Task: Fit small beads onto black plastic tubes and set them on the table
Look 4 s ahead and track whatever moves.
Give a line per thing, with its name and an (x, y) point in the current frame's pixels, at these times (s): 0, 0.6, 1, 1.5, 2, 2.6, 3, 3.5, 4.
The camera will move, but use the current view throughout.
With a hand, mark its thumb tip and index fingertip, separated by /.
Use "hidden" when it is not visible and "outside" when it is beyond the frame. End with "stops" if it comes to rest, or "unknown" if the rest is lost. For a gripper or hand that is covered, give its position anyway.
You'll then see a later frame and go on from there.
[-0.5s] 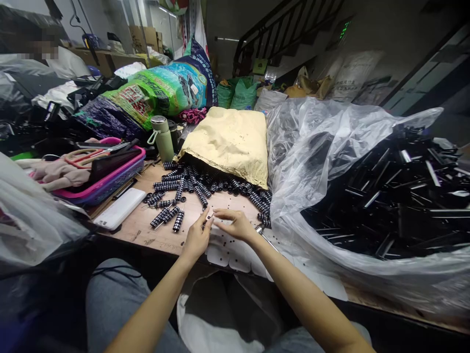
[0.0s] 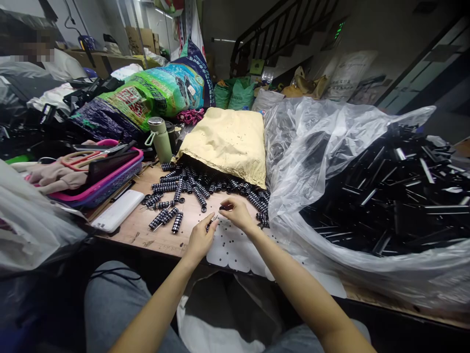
black tube with rows of silver beads: (210, 225) (210, 225) (204, 224) (201, 226) (210, 225) (236, 232) (230, 231) (226, 229) (222, 231)
flat black plastic casing: hidden hidden hidden hidden hidden (306, 213) (308, 213) (243, 240) (250, 245)
left hand: (216, 220)/(217, 214) (216, 222)/(215, 211) (211, 220)/(211, 216) (208, 221)/(208, 217) (215, 225)/(215, 215) (241, 234)/(240, 225) (245, 231)/(239, 224) (239, 230)/(235, 231) (237, 235)/(231, 236)
right hand: (223, 211)/(221, 206) (220, 223)/(212, 215) (228, 196)/(226, 197) (210, 204)/(209, 201) (218, 219)/(214, 216) (308, 208)/(303, 205) (305, 222)/(304, 220) (238, 246)/(235, 229) (237, 252)/(242, 235)

